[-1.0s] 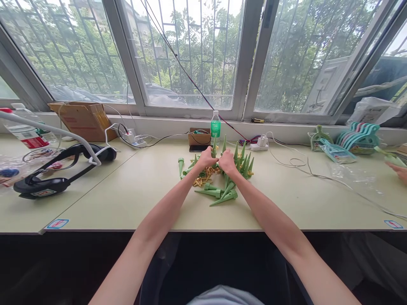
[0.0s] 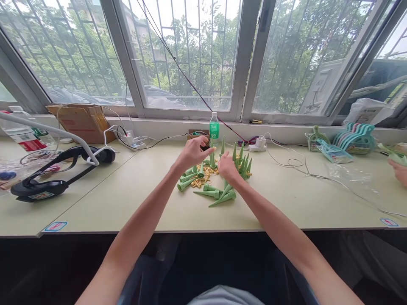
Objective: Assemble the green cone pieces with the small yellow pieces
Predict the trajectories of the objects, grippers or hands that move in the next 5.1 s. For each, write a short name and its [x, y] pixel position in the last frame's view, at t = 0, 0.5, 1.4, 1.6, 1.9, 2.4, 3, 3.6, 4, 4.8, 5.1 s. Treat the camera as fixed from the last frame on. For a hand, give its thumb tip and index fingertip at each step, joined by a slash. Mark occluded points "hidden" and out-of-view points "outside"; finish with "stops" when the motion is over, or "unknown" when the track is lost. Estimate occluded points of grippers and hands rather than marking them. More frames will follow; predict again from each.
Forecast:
left hand: [214, 150]/[209, 143] [197, 155]/[197, 156] [202, 163]/[202, 167] [202, 163]/[203, 167] [200, 164]/[202, 166] [196, 161]/[199, 162] [194, 157]/[196, 162] [192, 155]/[194, 161] [180, 145]/[184, 150] [220, 184]/[212, 190] [221, 183]/[214, 189]
right hand: [221, 162]/[225, 153] [209, 180]/[212, 180] [213, 191]/[212, 192] [213, 190]/[213, 192] [215, 189]/[214, 192] [216, 189]/[215, 193] [216, 188]/[215, 192] [215, 187]/[213, 188] [216, 188]/[213, 185] [223, 177]/[224, 183] [223, 177]/[224, 183]

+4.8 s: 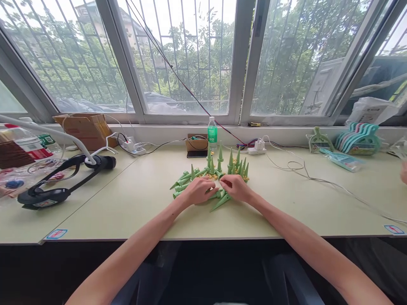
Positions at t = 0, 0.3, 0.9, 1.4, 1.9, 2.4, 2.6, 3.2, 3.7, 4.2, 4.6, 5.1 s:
green plastic cone: [221, 177] [221, 177] [221, 183] [218, 186] [217, 185] [214, 180] [212, 174] [202, 163] stops
left hand: [218, 189]/[211, 195] [218, 189]/[212, 194] [216, 180]/[212, 187] [212, 175]/[209, 183] [211, 174]/[212, 182] [217, 184]/[219, 180] [214, 177]/[213, 176] [207, 168]/[205, 169] [207, 168]/[204, 169] [206, 167]/[206, 166] stops
right hand: [221, 182]/[222, 188] [221, 182]/[222, 188] [217, 189]/[215, 181] [218, 189]/[214, 186] [219, 184]/[216, 184] [222, 178]/[222, 174] [226, 175]/[226, 169] [211, 183]/[213, 187] [208, 184]/[204, 185] [209, 185]/[208, 187] [210, 182]/[211, 184] [213, 175]/[212, 178]

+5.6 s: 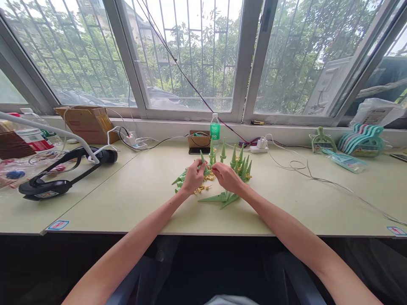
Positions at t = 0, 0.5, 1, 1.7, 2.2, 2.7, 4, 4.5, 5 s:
green plastic cone: [203, 160] [207, 163] [209, 164] [209, 164] [207, 164] [204, 162] [210, 166] stops
left hand: [206, 164]/[208, 165] [209, 166]/[211, 167] [210, 169]/[212, 168] [212, 170]/[212, 170] [211, 168]/[211, 168] [209, 166]/[209, 165] [214, 173]/[212, 173] stops

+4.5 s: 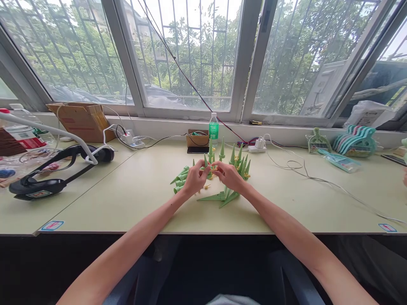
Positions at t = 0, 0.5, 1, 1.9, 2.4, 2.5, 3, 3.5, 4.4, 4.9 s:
left hand: [210, 167]/[210, 167] [211, 170]/[210, 170] [210, 169]/[210, 170] [210, 170]/[209, 170] [210, 170]/[210, 171] [210, 170]/[210, 171] [209, 168]/[209, 168] [210, 167]/[210, 168] [212, 176]/[210, 170] [213, 176]/[210, 172]
right hand: [213, 171]/[210, 168] [214, 172]/[215, 178] [213, 172]/[218, 179] [213, 172]/[218, 180] [213, 171]/[219, 182] [213, 170]/[219, 181] [210, 175]/[218, 179] [211, 173]/[216, 177] [212, 174]/[217, 177] [213, 173]/[220, 179]

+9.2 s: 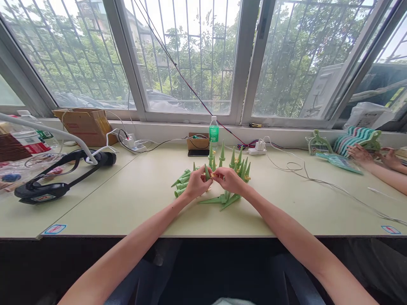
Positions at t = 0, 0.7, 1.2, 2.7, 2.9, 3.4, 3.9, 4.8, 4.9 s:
green plastic cone: [207, 173] [208, 174] [209, 174] [214, 172] [214, 174] [214, 174] [215, 168] [215, 171] [215, 171]
left hand: [212, 180]/[211, 176] [213, 180]/[212, 177] [213, 180]/[213, 177] [214, 170]/[211, 165] [215, 172]/[211, 166] [216, 174]/[212, 168] [211, 168]/[209, 164] [212, 167]/[215, 180] [212, 167]/[214, 180]
right hand: [213, 178]/[214, 180] [215, 177]/[217, 183] [216, 176]/[218, 184] [220, 166]/[223, 174] stops

